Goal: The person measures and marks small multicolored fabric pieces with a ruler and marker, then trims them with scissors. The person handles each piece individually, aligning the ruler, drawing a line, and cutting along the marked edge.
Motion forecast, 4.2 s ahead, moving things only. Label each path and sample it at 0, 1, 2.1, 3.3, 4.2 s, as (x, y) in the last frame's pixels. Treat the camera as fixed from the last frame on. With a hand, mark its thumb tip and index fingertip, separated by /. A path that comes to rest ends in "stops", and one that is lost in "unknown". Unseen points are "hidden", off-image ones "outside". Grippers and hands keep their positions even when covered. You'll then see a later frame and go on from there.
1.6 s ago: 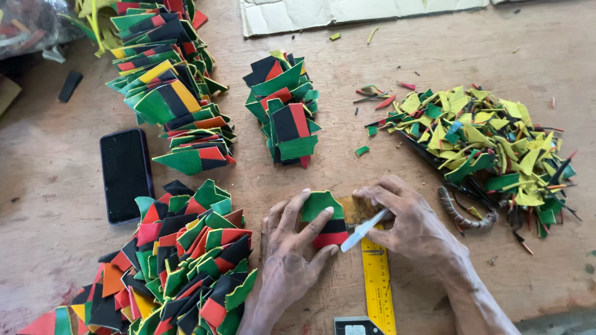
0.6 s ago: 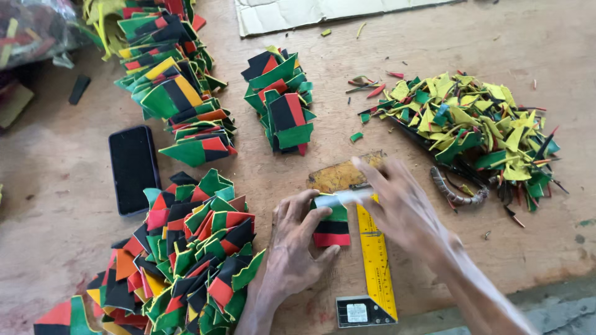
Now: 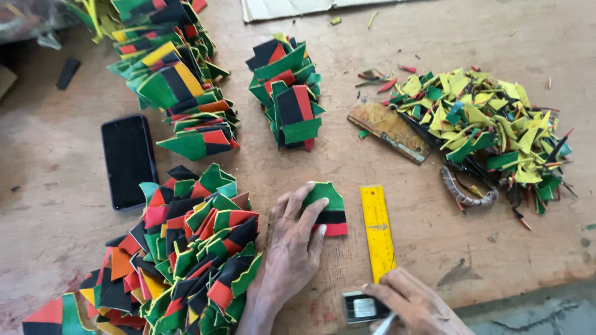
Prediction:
yellow try square ruler: (379, 247) (336, 238) (340, 241) (336, 244) (391, 234)
white pen: (384, 326) (339, 321) (435, 237) (399, 226) (369, 279)
left hand: (322, 231)/(323, 200) (314, 233)/(325, 203) (334, 242)/(324, 203) (336, 246)/(329, 206) (321, 234)/(303, 190)
right hand: (374, 326)/(367, 288) (341, 320)/(325, 285) (390, 226)/(380, 216) (356, 219)/(355, 212) (380, 293)/(378, 258)

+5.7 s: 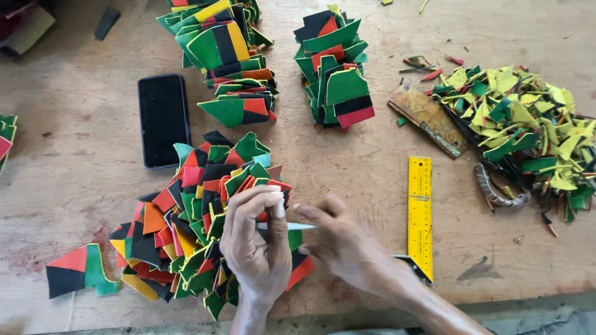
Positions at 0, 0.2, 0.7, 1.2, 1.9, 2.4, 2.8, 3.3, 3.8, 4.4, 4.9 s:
yellow try square ruler: (420, 221) (420, 221) (422, 221) (372, 227) (371, 232) (371, 231) (377, 227) (371, 232) (366, 233) (365, 233) (406, 225)
white pen: (289, 226) (307, 214) (388, 266) (342, 291) (341, 312) (341, 311) (373, 313) (436, 214) (423, 207) (437, 278) (375, 291)
red, black and green striped fabric piece with tab: (298, 259) (309, 248) (342, 211) (350, 210) stops
left hand: (280, 201)/(275, 194) (281, 202)/(275, 193) (336, 242)/(338, 207) (343, 236)/(351, 196) (343, 237)/(355, 196) (344, 236)/(354, 193) (347, 236)/(353, 193) (356, 238)/(348, 194) (355, 240)/(353, 192) (354, 240)/(352, 196) (343, 229)/(339, 178)
right hand: (309, 250)/(303, 227) (330, 230)/(322, 222) (409, 292)/(406, 258) (372, 308)/(356, 270) (361, 310)/(348, 276) (363, 309)/(347, 275) (363, 297)/(353, 270) (394, 203)/(393, 195) (381, 196)/(380, 188) (389, 256)/(387, 245) (381, 295)/(382, 259)

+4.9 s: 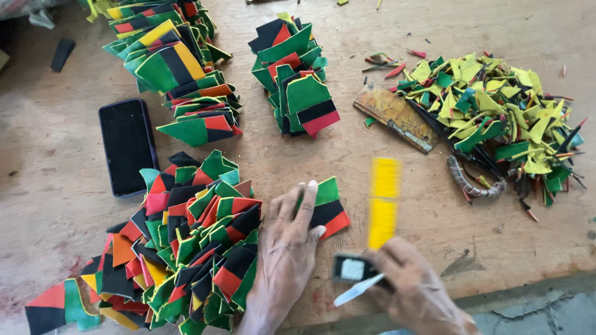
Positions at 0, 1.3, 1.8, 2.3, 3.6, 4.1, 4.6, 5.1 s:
yellow try square ruler: (382, 221) (347, 232) (349, 228) (351, 226) (354, 222) (350, 225) (344, 231) (343, 231)
white pen: (359, 289) (333, 314) (336, 312) (340, 313) (345, 309) (426, 252) (402, 200) (418, 236)
red, black and green striped fabric piece with tab: (326, 208) (345, 206) (345, 205) (345, 205) (345, 204) (342, 205) stops
left hand: (320, 231)/(310, 181) (319, 227)/(321, 176) (323, 234)/(330, 190) (323, 234)/(331, 192) (340, 234)/(332, 191) (342, 234)/(329, 191) (343, 236)/(333, 187) (343, 236)/(332, 187)
right hand: (367, 292)/(364, 256) (357, 304)/(333, 271) (351, 305)/(334, 270) (355, 305)/(335, 272) (360, 307)/(338, 271) (379, 249)/(370, 238) (369, 192)/(364, 184) (375, 221)/(370, 213)

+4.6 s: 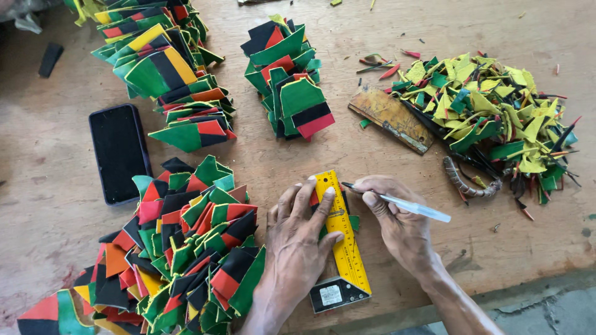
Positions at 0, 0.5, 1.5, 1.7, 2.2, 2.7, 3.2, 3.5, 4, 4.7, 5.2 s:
yellow try square ruler: (342, 236) (340, 237) (407, 215) (399, 230) (399, 230) (399, 230) (399, 230) (399, 230) (399, 230) (372, 229) (364, 229)
white pen: (399, 203) (414, 239) (377, 247) (357, 224) (326, 96) (326, 167) (245, 260) (304, 208) (366, 212) (352, 309) (345, 314)
red, black and green striped fabric piece with tab: (340, 212) (339, 211) (333, 212) (341, 217) (323, 107) stops
green fabric piece with red and black blocks: hidden hidden (238, 278) (238, 278) (238, 278) (238, 278) (243, 282) (293, 225) (328, 209) (334, 215) (338, 209)
left hand: (340, 240)/(329, 191) (340, 240)/(329, 191) (332, 240)/(317, 189) (330, 242)/(330, 198) (331, 232)/(302, 186) (333, 252)/(326, 209) (347, 275)/(342, 241) (360, 274)/(353, 232) (286, 257)/(294, 223) (325, 230)/(320, 186) (327, 243)/(330, 192)
right hand: (365, 196)/(360, 188) (371, 225)/(367, 217) (378, 258)/(379, 225) (362, 231)/(365, 207) (319, 130)/(343, 93) (320, 185)/(320, 169) (266, 259)/(252, 243) (325, 212)/(334, 207) (381, 236)/(390, 210) (375, 303)/(365, 271) (363, 305)/(339, 273)

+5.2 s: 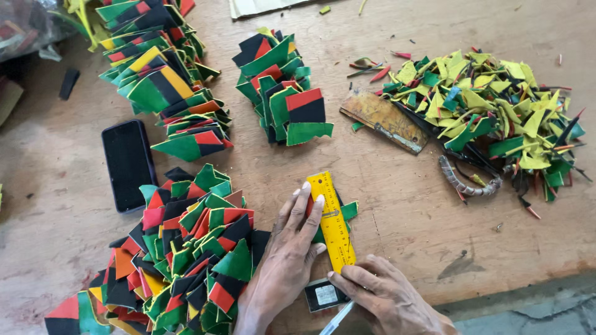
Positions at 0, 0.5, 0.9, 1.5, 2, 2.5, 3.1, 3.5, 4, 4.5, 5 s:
yellow try square ruler: (336, 235) (341, 228) (340, 226) (340, 225) (340, 223) (340, 222) (322, 232) (315, 234) (315, 231) (320, 232) (323, 233)
white pen: (337, 318) (342, 316) (341, 316) (344, 317) (345, 316) (346, 316) (396, 207) (387, 199) (396, 251) (405, 277) (407, 266)
left hand: (318, 248)/(319, 198) (317, 245)/(321, 196) (318, 246)/(320, 195) (320, 247)/(319, 195) (321, 249)/(320, 196) (335, 250)/(320, 200) (330, 249)/(318, 197) stops
right hand: (356, 310)/(331, 277) (357, 307)/(333, 277) (356, 306)/(332, 277) (359, 310)/(335, 276) (357, 310)/(335, 276) (357, 311)/(336, 278) (356, 199)/(351, 192) (348, 197)/(345, 189) (357, 234)/(351, 222) (367, 262)/(362, 251) (367, 254)/(363, 243)

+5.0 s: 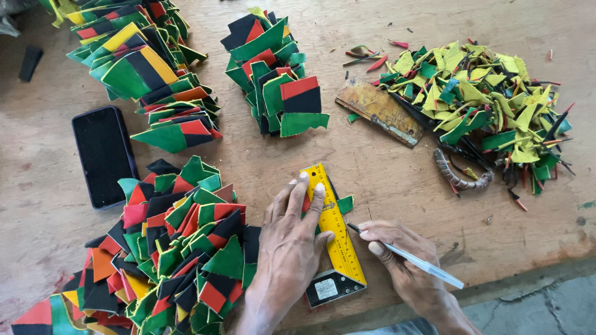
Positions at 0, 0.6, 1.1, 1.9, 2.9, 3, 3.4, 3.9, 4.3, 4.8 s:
yellow try square ruler: (334, 229) (335, 229) (335, 229) (336, 230) (393, 204) (395, 201) (399, 203) (339, 223) stops
white pen: (410, 258) (410, 255) (406, 244) (401, 220) (392, 281) (397, 280) (398, 283) (346, 307) (352, 309) (354, 309)
green fabric piece with red and black blocks: (324, 207) (325, 207) (325, 207) (326, 208) (320, 200) (326, 196) (335, 199) (342, 197) (333, 203) (332, 201)
left hand: (330, 240)/(317, 188) (330, 242)/(318, 189) (331, 240)/(318, 190) (330, 241)/(319, 188) (336, 221)/(286, 173) (319, 224)/(287, 185) (328, 229)/(331, 197) (319, 222)/(316, 183) (316, 222)/(321, 186) (317, 222)/(324, 187)
right hand: (369, 246)/(365, 235) (370, 245)/(366, 234) (365, 235)/(361, 227) (362, 199)/(354, 186) (396, 275)/(381, 242) (392, 270)/(386, 238) (393, 271)/(388, 237) (375, 296)/(340, 267) stops

